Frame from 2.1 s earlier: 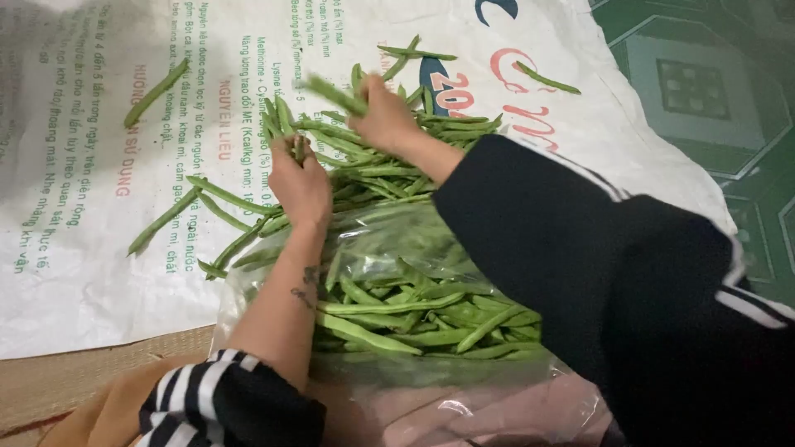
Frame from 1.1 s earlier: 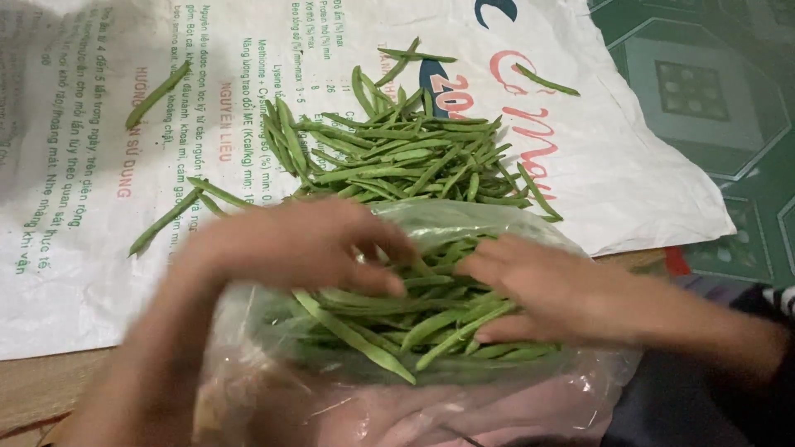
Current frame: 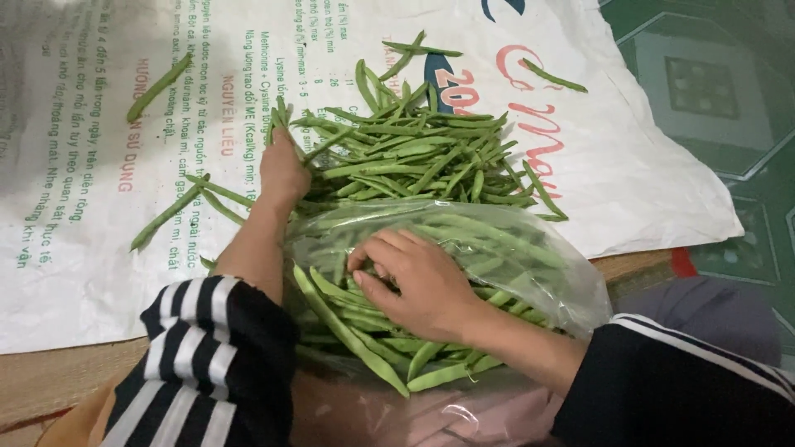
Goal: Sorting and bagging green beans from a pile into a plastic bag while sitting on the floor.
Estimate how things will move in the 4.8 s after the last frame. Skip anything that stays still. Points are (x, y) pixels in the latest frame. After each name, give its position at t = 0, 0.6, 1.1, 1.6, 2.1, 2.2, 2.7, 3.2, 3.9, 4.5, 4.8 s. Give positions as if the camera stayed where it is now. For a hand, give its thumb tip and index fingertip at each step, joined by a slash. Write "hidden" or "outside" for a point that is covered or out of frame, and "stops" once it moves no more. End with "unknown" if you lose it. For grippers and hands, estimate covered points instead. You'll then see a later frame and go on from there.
clear plastic bag of green beans: (429, 317) (429, 317) (429, 317) (429, 317) (429, 317) (429, 317) (429, 317) (429, 317) (429, 317) (429, 317) (385, 313)
small bunch of green beans: (280, 124) (243, 195) (256, 134) (270, 178) (267, 184) (269, 182) (320, 119) (323, 121) (396, 344) hidden hidden
small bunch of green beans: hidden hidden hidden hidden hidden hidden (371, 153) (456, 161) (430, 295) hidden hidden
left hand: (298, 167)/(286, 147) (246, 206)/(246, 182) (278, 166)/(292, 140) (265, 184)/(274, 170) (259, 196)/(256, 184) (258, 193)/(252, 182) (321, 128)/(314, 124) (339, 165)/(331, 162) (347, 319)/(373, 283) (228, 354)/(199, 263) (169, 228)/(193, 225)
right hand: (356, 274)/(357, 270) (350, 297)/(355, 278) (348, 297)/(354, 284) (380, 149)/(377, 148) (384, 137)/(389, 138) (384, 128)/(390, 127) (371, 168)/(380, 159) (442, 177)/(433, 173) (430, 332)/(421, 269) (377, 340)/(333, 282) (386, 349)/(317, 314)

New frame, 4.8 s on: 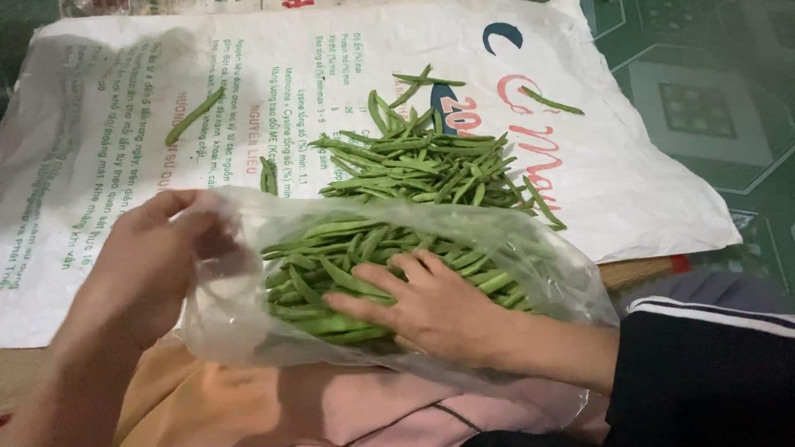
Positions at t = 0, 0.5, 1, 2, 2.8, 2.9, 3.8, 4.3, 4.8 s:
clear plastic bag of green beans: (391, 283) (391, 276) (404, 284) (438, 277) (395, 285) stops
handful of green beans: hidden hidden hidden hidden hidden hidden hidden (325, 139) (348, 86)
left hand: (214, 214)/(231, 213) (232, 194)/(269, 170) (220, 240)/(256, 204) (264, 393)/(295, 319) (330, 201)/(336, 203) (346, 226)/(351, 223) (334, 201)/(336, 196) (346, 225)/(345, 218) (340, 222)/(339, 218)
right hand: (394, 327)/(333, 290) (374, 248)/(319, 201) (482, 357)/(448, 253) (653, 273)/(557, 241) (346, 220)/(355, 230) (362, 183)/(373, 193) (407, 189)/(402, 188) (343, 154)/(339, 150) (355, 101)/(353, 112)

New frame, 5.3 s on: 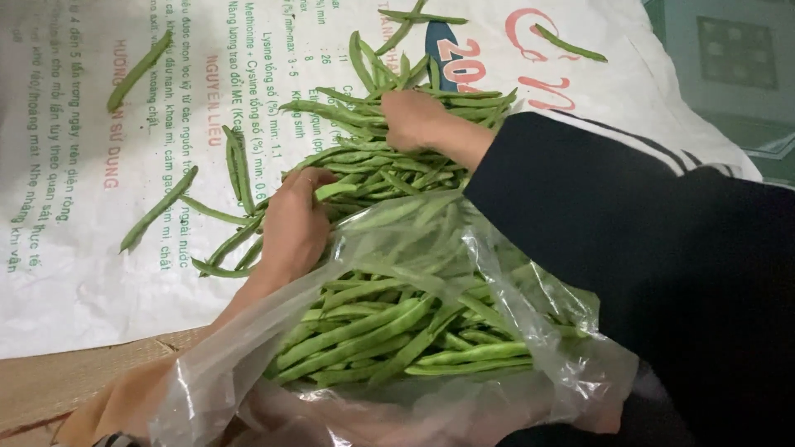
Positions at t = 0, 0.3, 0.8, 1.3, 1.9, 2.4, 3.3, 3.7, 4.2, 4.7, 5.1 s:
clear plastic bag of green beans: (410, 323) (410, 323) (410, 323) (410, 323) (410, 323) (410, 323) (410, 323) (410, 323) (429, 327) (404, 318) (404, 318)
handful of green beans: (375, 112) (376, 108) (388, 129) (396, 114) (388, 132) (392, 134) (380, 102) (449, 139) (490, 339) hidden hidden
few long green beans: (333, 190) (335, 201) (335, 178) (324, 160) (218, 172) (225, 144) (113, 118) (350, 330) (326, 334) (326, 334) hidden
left hand: (319, 206)/(334, 180) (317, 215)/(340, 198) (344, 189)/(341, 169) (334, 179)/(335, 165) (162, 129)/(181, 129) (243, 148)/(260, 161) (190, 120)/(244, 167) (330, 353)/(331, 310) (347, 278)/(380, 248) (284, 183)/(284, 175) (349, 206)/(359, 207)
right hand: (389, 128)/(401, 132) (377, 115)/(397, 118) (399, 139)/(397, 122) (388, 126)/(410, 135) (409, 159)/(393, 138) (405, 165)/(398, 131) (399, 134)/(402, 137) (415, 194)/(396, 207) (498, 271)/(508, 279) (405, 150)/(392, 151) (400, 144)/(406, 117)

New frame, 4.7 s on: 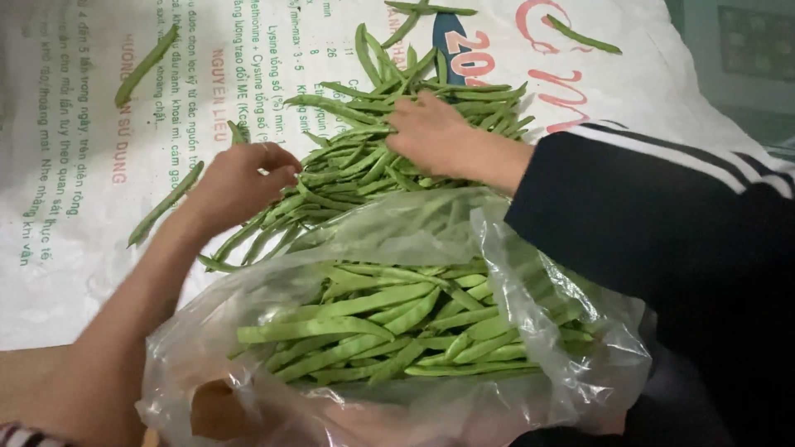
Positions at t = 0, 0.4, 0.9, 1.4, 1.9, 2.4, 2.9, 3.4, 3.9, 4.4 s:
clear plastic bag of green beans: (404, 317) (404, 317) (430, 309) (435, 300) stops
handful of green beans: hidden (398, 108) (444, 105) (402, 54) (391, 76) (359, 78) (314, 49) (385, 113) (409, 120) (448, 80)
left hand: (294, 176)/(294, 168) (357, 201)/(369, 201) (389, 197)/(407, 187) (491, 391)/(518, 285) (485, 394)/(510, 289) (484, 396)/(511, 293) (483, 393)/(509, 291) (489, 402)/(514, 296) (427, 287)/(465, 261) (365, 141)/(394, 111)
right hand: (417, 143)/(403, 144) (411, 137)/(417, 110) (475, 126)/(481, 126) (443, 63)/(401, 51) (422, 91)/(416, 90) (375, 85)/(358, 65) (333, 65)/(333, 82) (418, 124)/(396, 137) (438, 132)/(430, 115) (448, 97)/(456, 98)

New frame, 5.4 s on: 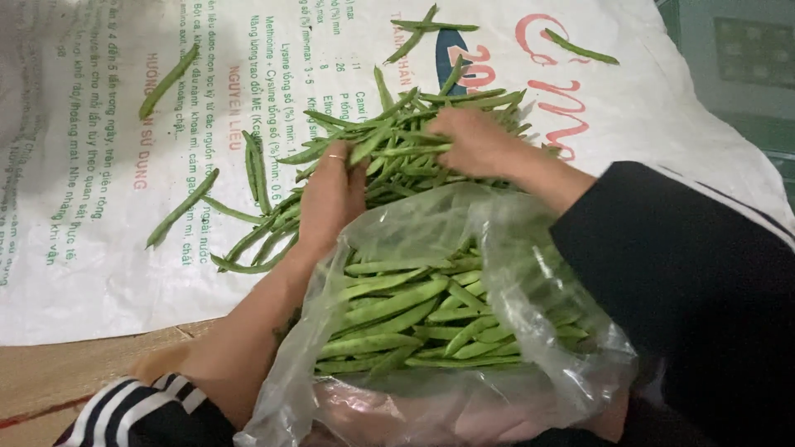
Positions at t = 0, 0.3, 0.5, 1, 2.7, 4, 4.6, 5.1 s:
handful of green beans: (416, 143) (398, 128) (377, 122) (411, 57) hidden hidden hidden hidden
few green beans: (366, 147) (309, 141) (299, 147) (325, 106) hidden hidden hidden hidden
small bunch of green beans: hidden hidden hidden hidden hidden (503, 123) (468, 156) (479, 148)
left hand: (358, 161)/(352, 152) (307, 155)/(313, 158) (304, 168)/(314, 168) (348, 116)/(371, 92) (447, 161)/(446, 147) (428, 154)/(428, 143) (413, 156)/(404, 134) (285, 232)/(287, 222)
right hand: (435, 159)/(429, 128) (406, 145)/(409, 122) (402, 142)/(389, 136) (381, 103)/(380, 100) (741, 288)/(717, 273) (507, 150)/(515, 134) (484, 170)/(472, 143) (478, 137)/(475, 109)

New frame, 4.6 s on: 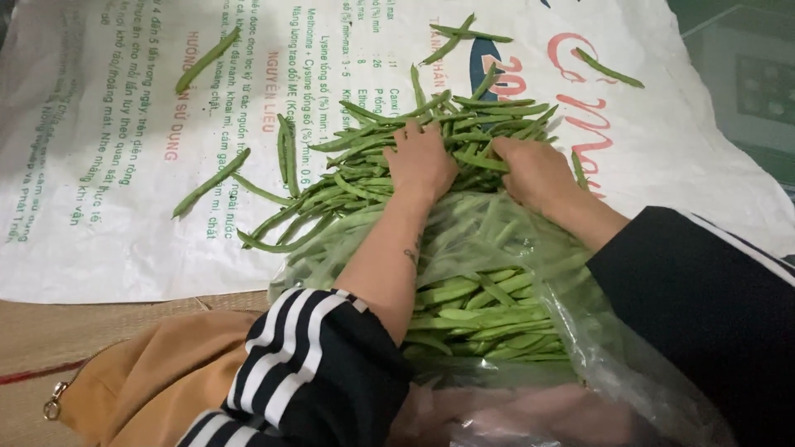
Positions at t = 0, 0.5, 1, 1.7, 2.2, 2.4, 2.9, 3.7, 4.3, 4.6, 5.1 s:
small bunch of green beans: (491, 161) (507, 152) (500, 160) (505, 164) (627, 93) (637, 133) (612, 219) (521, 307) hidden hidden hidden
few long green beans: hidden hidden (308, 167) (329, 165) (327, 162) (343, 133) (533, 370) (423, 299) hidden hidden hidden
left hand: (438, 156)/(431, 134) (306, 217)/(309, 209) (285, 197)/(291, 186) (367, 167)/(368, 159) (313, 174)/(319, 156) (330, 159)/(342, 142) (642, 240)/(594, 264) (411, 386)/(413, 316) (325, 183)/(355, 152) (328, 175)/(324, 173) (354, 164)/(362, 143)
right hand: (506, 176)/(496, 149) (507, 142)/(506, 114) (505, 164)/(503, 144) (509, 158)/(516, 158) (573, 73)/(557, 93) (593, 108)/(559, 115) (501, 242)/(456, 244) (559, 351)/(540, 312) (434, 377)/(432, 331) (433, 381)/(434, 336) (437, 385)/(435, 342)

